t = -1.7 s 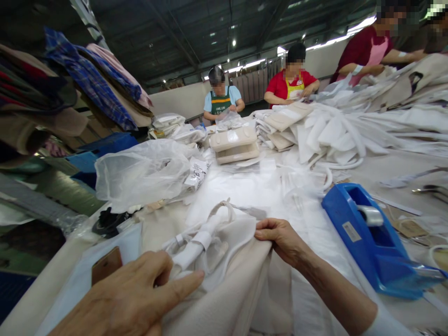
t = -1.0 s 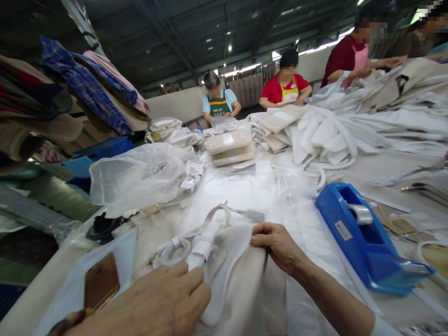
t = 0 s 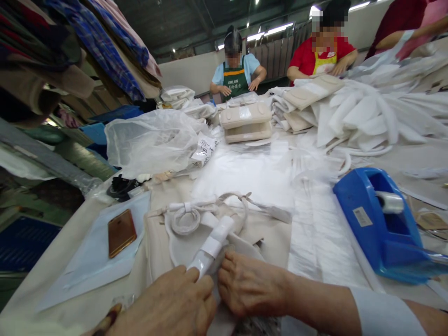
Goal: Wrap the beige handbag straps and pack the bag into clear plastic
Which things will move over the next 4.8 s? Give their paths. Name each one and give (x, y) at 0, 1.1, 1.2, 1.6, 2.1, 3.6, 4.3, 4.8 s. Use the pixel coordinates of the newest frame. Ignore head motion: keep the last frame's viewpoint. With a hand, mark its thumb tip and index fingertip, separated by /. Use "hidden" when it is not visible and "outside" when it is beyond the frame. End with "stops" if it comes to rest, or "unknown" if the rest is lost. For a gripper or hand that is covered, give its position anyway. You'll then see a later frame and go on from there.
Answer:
beige handbag with wrapped straps: (214, 280) (212, 256) (212, 256) (214, 257) (217, 254) (227, 251) (234, 256) (234, 251)
left hand: (187, 317)/(204, 329) (205, 250)/(194, 242) (201, 250)/(195, 242) (191, 229)/(199, 239) (203, 264)/(211, 240) (187, 253)/(193, 228) unknown
right hand: (220, 292)/(225, 300) (234, 228)/(230, 231) (234, 229)/(229, 231) (229, 244)/(222, 230) (227, 228)/(224, 236) (278, 295)/(274, 243) (275, 263)/(276, 254) (269, 250)/(273, 251)

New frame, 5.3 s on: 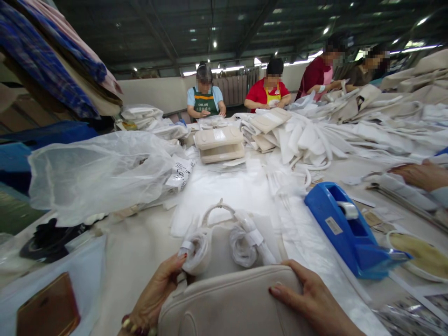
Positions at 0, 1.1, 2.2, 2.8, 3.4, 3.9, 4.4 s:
beige handbag with wrapped straps: (234, 299) (240, 288) (233, 286) (228, 290) (223, 290) stops
left hand: (193, 256)/(194, 249) (243, 277)/(242, 277) (247, 276)/(244, 274) (251, 274)/(245, 256) (249, 272)/(244, 261) (252, 270)/(248, 250) (251, 270)/(245, 242)
right hand: (270, 285)/(269, 280) (250, 230)/(252, 238) (208, 233)/(208, 229) (207, 234)/(206, 238) (202, 236)/(185, 232) (198, 252)/(197, 257) (207, 228)/(200, 230)

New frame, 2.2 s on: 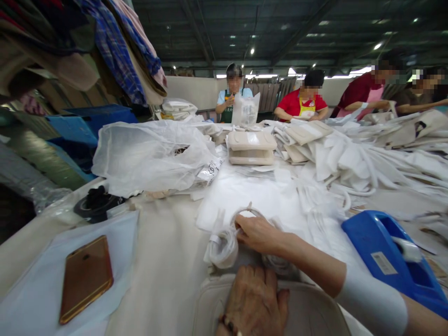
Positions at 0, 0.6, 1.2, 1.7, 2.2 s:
beige handbag with wrapped straps: (262, 301) (255, 303) (252, 302) stops
left hand: (278, 294)/(274, 291) (282, 293)/(277, 271) (281, 290)/(273, 277) (285, 289)/(279, 265) (284, 288)/(279, 256)
right hand: (238, 236)/(236, 232) (235, 237)/(232, 241) (232, 238)/(216, 230) (229, 254)/(228, 258) (237, 231)/(229, 231)

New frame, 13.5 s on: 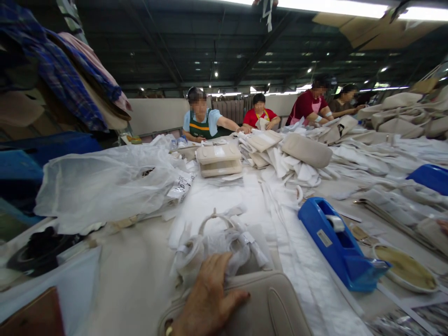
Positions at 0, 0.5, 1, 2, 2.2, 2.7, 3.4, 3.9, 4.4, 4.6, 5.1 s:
beige handbag with wrapped straps: (238, 301) (237, 308) (235, 319) (232, 329) (230, 323) (233, 308) (233, 300) (234, 303) (242, 313) (238, 321) (235, 332)
translucent white wrapping strip: (218, 245) (229, 289) (227, 301) (226, 316) (224, 297) (224, 294) (224, 286) (225, 289) (227, 310) (227, 316) (232, 333)
left hand: (237, 290)/(233, 255) (220, 287)/(233, 283) outside/(232, 318) outside outside (203, 244)/(211, 246) (214, 237)/(210, 233) (217, 237)/(211, 236) (214, 297)/(237, 278) (209, 335)/(233, 304) outside/(236, 311)

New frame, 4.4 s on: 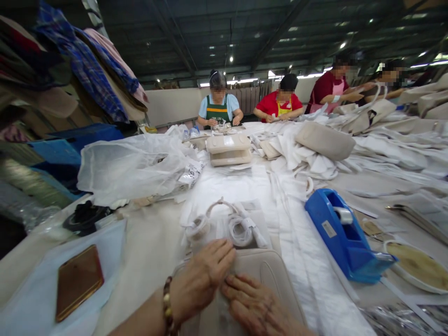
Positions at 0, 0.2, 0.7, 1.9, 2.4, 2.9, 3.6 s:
beige handbag with wrapped straps: (238, 280) (235, 285) (230, 292) (236, 292) (236, 293) (236, 293) (231, 287)
translucent white wrapping strip: (225, 275) (225, 280) (228, 292) (233, 298) (236, 314) outside (227, 287)
left hand: (215, 264)/(236, 252) (210, 292)/(231, 272) (217, 301)/(234, 278) (226, 285)/(230, 263) outside/(231, 270) (233, 330)/(229, 267) (220, 312)/(231, 301)
right hand: (228, 310)/(231, 312) (232, 321)/(233, 325) (243, 293)/(239, 298) (245, 327)/(234, 322) unknown

